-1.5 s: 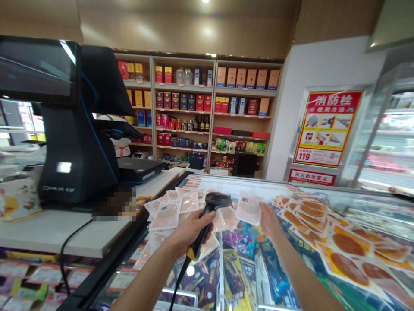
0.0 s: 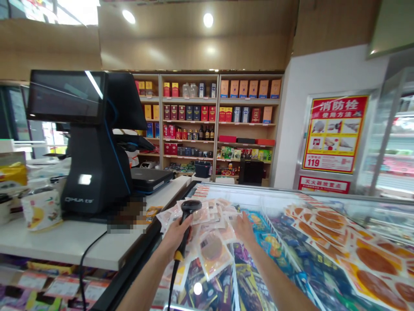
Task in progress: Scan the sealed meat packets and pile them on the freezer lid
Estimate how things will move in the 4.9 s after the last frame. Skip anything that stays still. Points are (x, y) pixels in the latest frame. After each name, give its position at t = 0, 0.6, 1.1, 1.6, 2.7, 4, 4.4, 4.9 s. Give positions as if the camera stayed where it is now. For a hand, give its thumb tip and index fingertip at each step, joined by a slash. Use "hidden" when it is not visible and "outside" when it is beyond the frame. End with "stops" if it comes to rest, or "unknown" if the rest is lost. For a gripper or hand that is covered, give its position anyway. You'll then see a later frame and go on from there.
black and yellow barcode scanner: (186, 222) (223, 211) (223, 213) (223, 215) (218, 215) (209, 207) (208, 205) (223, 215)
sealed meat packet: (376, 288) (376, 288) (367, 277) (319, 246) (264, 208) (225, 214) (222, 209) hidden
left hand: (194, 214)/(191, 226) (229, 206)/(226, 215) (229, 211)/(228, 220) (230, 212)/(227, 220) (224, 210)/(222, 219) (217, 204)/(214, 213) (216, 202)/(213, 211) (230, 212)/(227, 223)
right hand: (239, 216)/(240, 210) (302, 233)/(305, 222) (337, 260)/(346, 259) (314, 255)/(315, 234) (270, 211)/(272, 207) (233, 218)/(233, 210) (218, 207)/(214, 203) (283, 235)/(285, 221)

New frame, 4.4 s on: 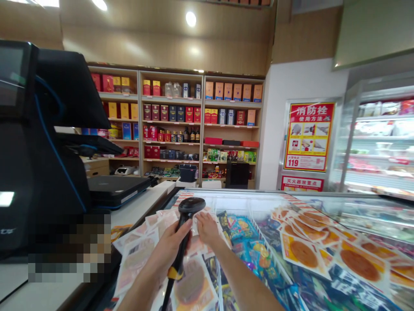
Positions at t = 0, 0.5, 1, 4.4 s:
black and yellow barcode scanner: (184, 225) (203, 237) (217, 242) (181, 228)
left hand: (194, 220)/(191, 233) (211, 232)/(208, 247) (225, 238)/(220, 250) (191, 220)/(186, 235)
right hand: (200, 220)/(196, 215) (273, 248)/(274, 229) (281, 251)/(287, 238) unknown

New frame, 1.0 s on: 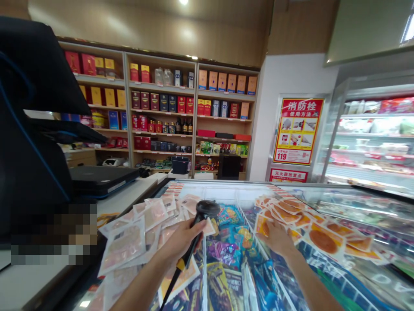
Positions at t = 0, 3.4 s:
black and yellow barcode scanner: (199, 225) (165, 214)
left hand: (207, 221)/(202, 232) (175, 206)/(171, 220)

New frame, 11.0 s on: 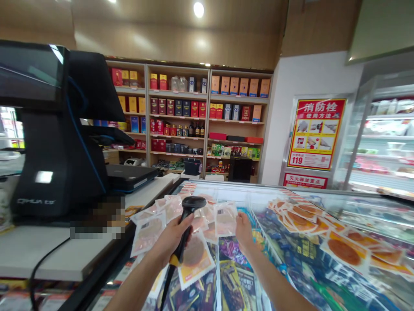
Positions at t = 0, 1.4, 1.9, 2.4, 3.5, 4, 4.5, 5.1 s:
black and yellow barcode scanner: (186, 221) (226, 221) (224, 221) (239, 222) (242, 231) (235, 232) (209, 223) (166, 225)
sealed meat packet: hidden (291, 217) (287, 216) (277, 213) hidden hidden (260, 216) (216, 221)
left hand: (195, 215)/(191, 226) (235, 214)/(231, 225) (233, 215)/(230, 228) (246, 216)/(243, 229) (250, 224)/(246, 240) (244, 227)/(239, 241) (219, 218)/(214, 230) (178, 219)/(174, 231)
right hand: (236, 217)/(232, 213) (291, 221)/(294, 216) (293, 220)/(290, 217) (288, 219)/(283, 215) unknown

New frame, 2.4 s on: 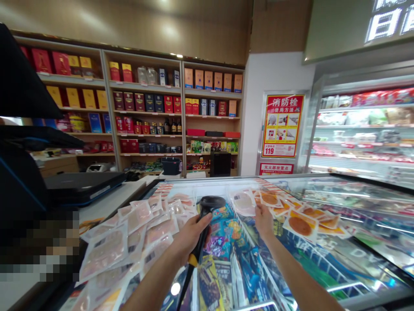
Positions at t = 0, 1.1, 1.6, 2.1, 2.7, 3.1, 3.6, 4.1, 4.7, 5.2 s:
black and yellow barcode scanner: (205, 220) (205, 230) (198, 232) (172, 228) (121, 240) (141, 235) (193, 224) (199, 226) (192, 233) (197, 233)
sealed meat packet: (245, 204) hidden hidden (228, 210) (182, 223) (176, 223) hidden hidden hidden hidden
sealed meat packet: hidden hidden hidden hidden hidden hidden (257, 204) (256, 201) (240, 204) (237, 204)
left hand: (212, 213)/(210, 226) (212, 222)/(210, 238) (206, 226)/(202, 241) (182, 221)/(178, 233) (135, 230)/(133, 244) (150, 226)/(148, 239) (203, 217)/(199, 230) (207, 218)/(205, 232) (201, 227)/(197, 242) (205, 227)/(201, 242)

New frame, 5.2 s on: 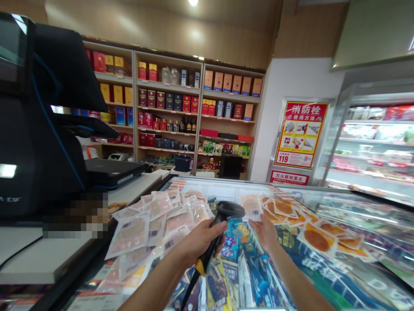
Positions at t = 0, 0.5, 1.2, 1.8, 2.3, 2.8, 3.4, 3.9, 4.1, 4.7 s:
black and yellow barcode scanner: (220, 227) (175, 214) (133, 222) (192, 210) (232, 215) (226, 213) (224, 211) (227, 216) (229, 218) (215, 207)
sealed meat packet: (251, 207) (238, 207) (198, 209) hidden hidden hidden hidden hidden hidden hidden
sealed meat packet: hidden hidden hidden hidden hidden (289, 211) (263, 207) (261, 205) (262, 206) (258, 207)
left hand: (228, 222)/(223, 236) (185, 208)/(181, 220) (146, 214)/(142, 226) (200, 206)/(197, 215) (240, 211)/(236, 222) (234, 211)/(231, 224) (232, 208)/(227, 221) (235, 213)/(231, 226) (236, 214)/(233, 226) (224, 207)/(217, 217)
right hand: (260, 213)/(260, 212) (247, 211)/(247, 211) (205, 213)/(203, 210) (264, 212)/(269, 205) (277, 208)/(286, 207) (271, 213)/(273, 208) (267, 215)/(266, 205) (264, 216)/(262, 205) (266, 217)/(263, 205) (263, 218)/(260, 205)

